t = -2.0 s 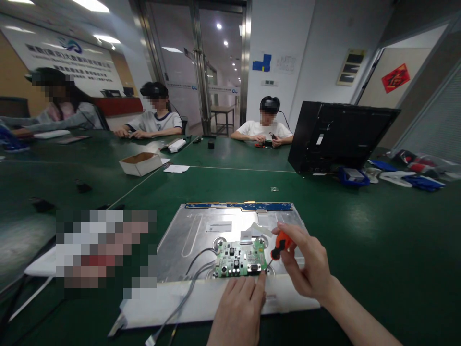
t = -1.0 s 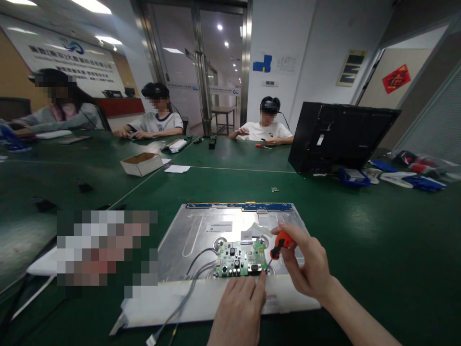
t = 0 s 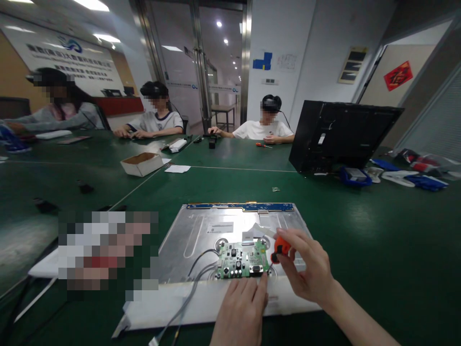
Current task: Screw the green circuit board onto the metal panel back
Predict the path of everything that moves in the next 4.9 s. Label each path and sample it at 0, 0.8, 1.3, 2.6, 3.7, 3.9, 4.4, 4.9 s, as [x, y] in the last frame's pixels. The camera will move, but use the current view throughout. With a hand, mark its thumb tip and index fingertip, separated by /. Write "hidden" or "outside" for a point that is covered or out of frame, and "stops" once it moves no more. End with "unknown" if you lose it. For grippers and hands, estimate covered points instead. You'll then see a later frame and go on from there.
orange and black screwdriver: [279, 250] [283, 248] [281, 244] [286, 247] [285, 249] [283, 250] [289, 248] [280, 245]
left hand: [257, 299]/[268, 276] [256, 299]/[269, 276] [255, 299]/[268, 276] [257, 303]/[268, 280] [269, 304]/[274, 292] [265, 289]/[267, 280] [268, 281]/[274, 273] [270, 280]/[273, 273]
right hand: [283, 256]/[277, 237] [275, 251]/[278, 234] [275, 247]/[278, 231] [285, 253]/[291, 233] [277, 252]/[288, 234] [278, 250]/[284, 237] [280, 251]/[295, 236] [285, 252]/[284, 230]

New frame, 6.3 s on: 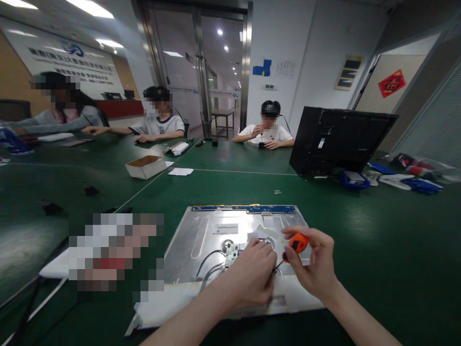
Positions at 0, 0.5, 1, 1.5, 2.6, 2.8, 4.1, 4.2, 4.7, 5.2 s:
left hand: [273, 280]/[277, 272] [273, 278]/[277, 271] [272, 278]/[277, 271] [273, 278]/[275, 272] [275, 275]/[275, 271] stops
right hand: [288, 250]/[299, 233] [286, 251]/[294, 233] [287, 250]/[301, 234] [288, 251]/[298, 232] [295, 247]/[290, 226] [288, 250]/[294, 228] [286, 252]/[291, 231] [288, 251]/[289, 227] [287, 246]/[295, 226] [289, 246]/[289, 225]

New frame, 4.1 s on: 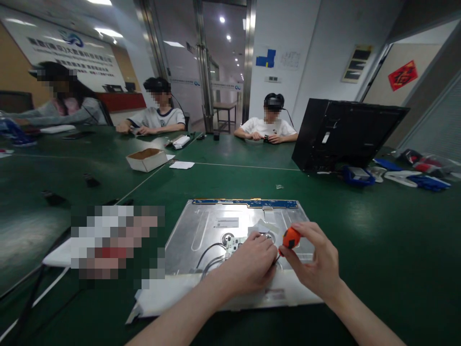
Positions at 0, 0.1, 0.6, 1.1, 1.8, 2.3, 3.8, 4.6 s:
right hand: [286, 247]/[292, 226] [289, 246]/[290, 222] [287, 241]/[296, 221] [289, 241]/[290, 220] [290, 242]/[292, 217] [288, 243]/[291, 217] [288, 241]/[294, 217] [287, 242]/[291, 218]

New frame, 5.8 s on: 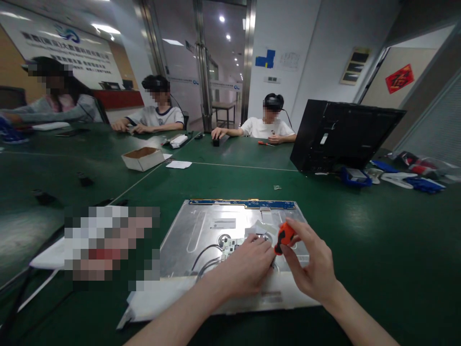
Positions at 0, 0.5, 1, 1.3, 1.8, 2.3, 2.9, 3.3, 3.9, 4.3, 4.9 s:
orange and black screwdriver: [284, 238] [288, 239] [293, 237] [295, 238] [296, 236] [309, 220] [276, 240] [304, 238] [361, 237] [361, 233] [362, 228]
metal display panel: [234, 253] [234, 253] [234, 253] [234, 253] [234, 253] [240, 251] [246, 252] [278, 248] [330, 244] [336, 240] [346, 235]
green circuit board: [243, 254] [243, 254] [243, 254] [243, 254] [243, 254] [246, 255] [252, 256] [286, 252] [342, 247] [346, 245] [359, 240]
left hand: [271, 273]/[271, 267] [272, 267]/[274, 263] [270, 270]/[275, 263] [269, 273]/[271, 268] [268, 274]/[270, 270] [215, 250]/[215, 243] [163, 308]/[171, 267] [208, 321]/[220, 269] [292, 312]/[287, 262] [299, 304]/[294, 259] [315, 294]/[309, 254]
right hand: [288, 247]/[286, 222] [286, 245]/[289, 220] [291, 246]/[295, 219] [291, 247]/[298, 221] [292, 245]/[302, 219] [299, 221]/[297, 212] [265, 237]/[269, 244] [294, 236]/[293, 234] [351, 235]/[347, 234] [356, 237]/[353, 234] unknown

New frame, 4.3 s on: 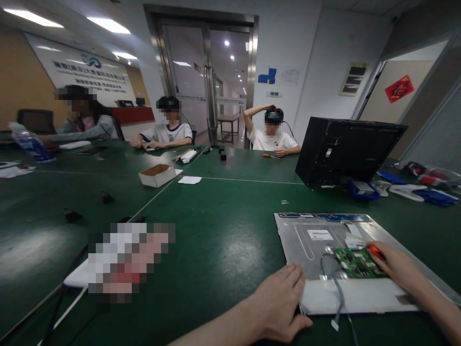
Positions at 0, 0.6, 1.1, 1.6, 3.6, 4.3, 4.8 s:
orange and black screwdriver: [374, 250] [374, 245] [375, 240] hidden [394, 254] [394, 253] [346, 271]
metal display panel: [348, 258] [358, 254] [377, 248] [385, 247] [384, 244] [383, 245] [351, 254]
green circuit board: [359, 262] [372, 258] [389, 252] [397, 249] [395, 248] [394, 247] [355, 257]
left hand: [315, 326]/[307, 277] [331, 317]/[321, 273] [360, 308]/[343, 267] [369, 302]/[350, 264] [373, 301]/[354, 262] [373, 299]/[355, 263] [305, 308]/[308, 272]

